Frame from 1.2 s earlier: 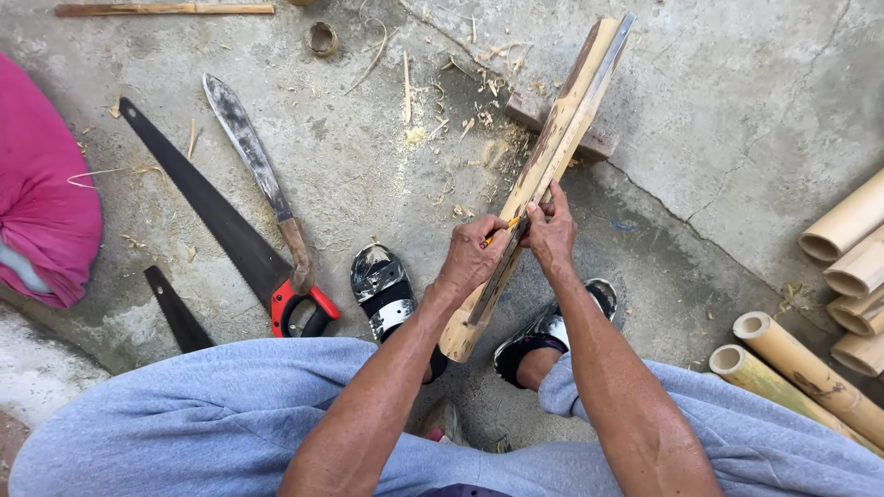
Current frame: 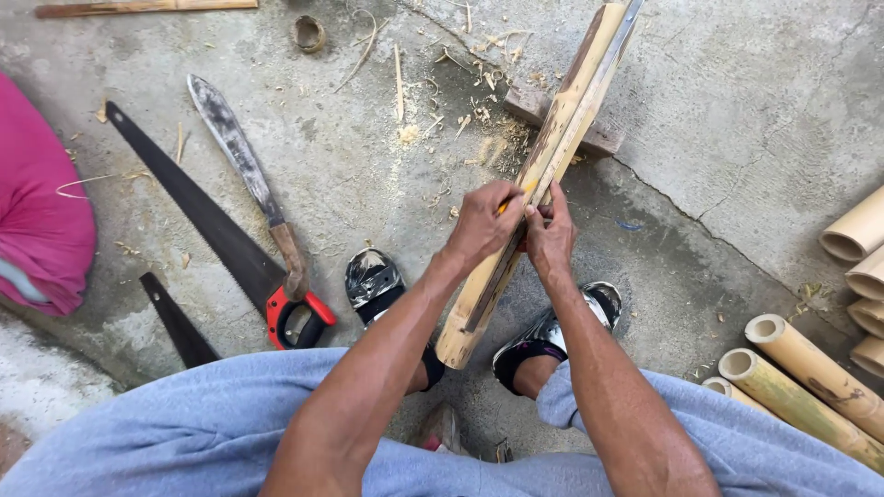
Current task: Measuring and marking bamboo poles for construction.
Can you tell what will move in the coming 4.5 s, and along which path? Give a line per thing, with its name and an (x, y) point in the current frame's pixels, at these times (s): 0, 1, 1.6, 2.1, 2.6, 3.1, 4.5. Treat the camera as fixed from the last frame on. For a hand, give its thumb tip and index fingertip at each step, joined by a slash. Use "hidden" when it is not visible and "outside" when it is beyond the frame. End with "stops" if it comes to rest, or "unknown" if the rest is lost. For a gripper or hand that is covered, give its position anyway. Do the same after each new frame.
long bamboo pole with dark marks: (532, 184) (549, 173) (537, 188) (538, 180) (534, 203) (575, 146) (566, 133)
long metal ruler: (552, 163) (564, 167) (552, 180) (550, 174) (555, 152) (502, 130) (562, 172)
yellow pencil: (503, 208) (591, 71) (477, 276) (445, 316) (465, 245) (443, 253) (472, 268)
left hand: (519, 199)/(519, 201) (605, 64)/(610, 66) (489, 269)/(493, 269) (466, 316)/(464, 318) (493, 276)/(483, 270) (474, 273)/(463, 268) (500, 305)/(491, 301)
right hand: (531, 209)/(557, 179) (538, 213)/(561, 185) (532, 218)/(557, 184) (531, 219)/(554, 186) (485, 294)/(522, 270) (508, 245)/(548, 226) (532, 231)/(545, 210)

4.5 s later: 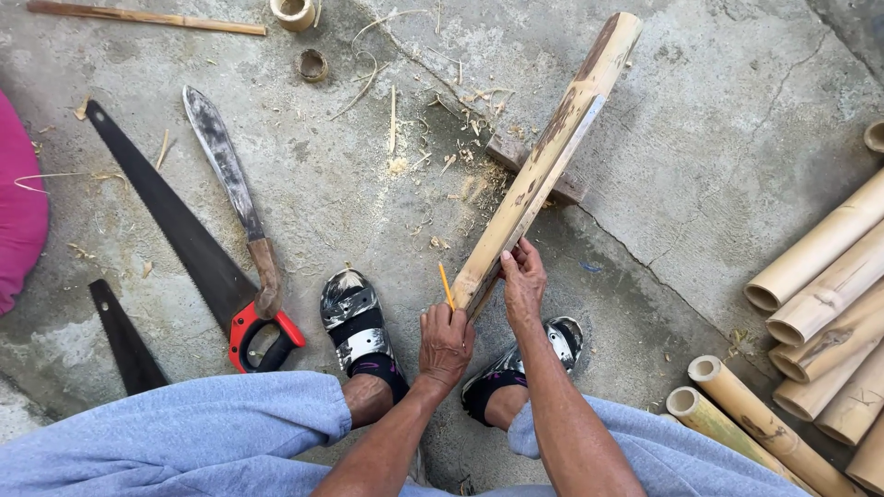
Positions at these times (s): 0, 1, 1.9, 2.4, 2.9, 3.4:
left hand: (470, 324)/(463, 319) (470, 325)/(464, 316) (469, 331)/(461, 321) (467, 331)/(461, 326) (467, 330)/(462, 323) (460, 308)/(456, 296)

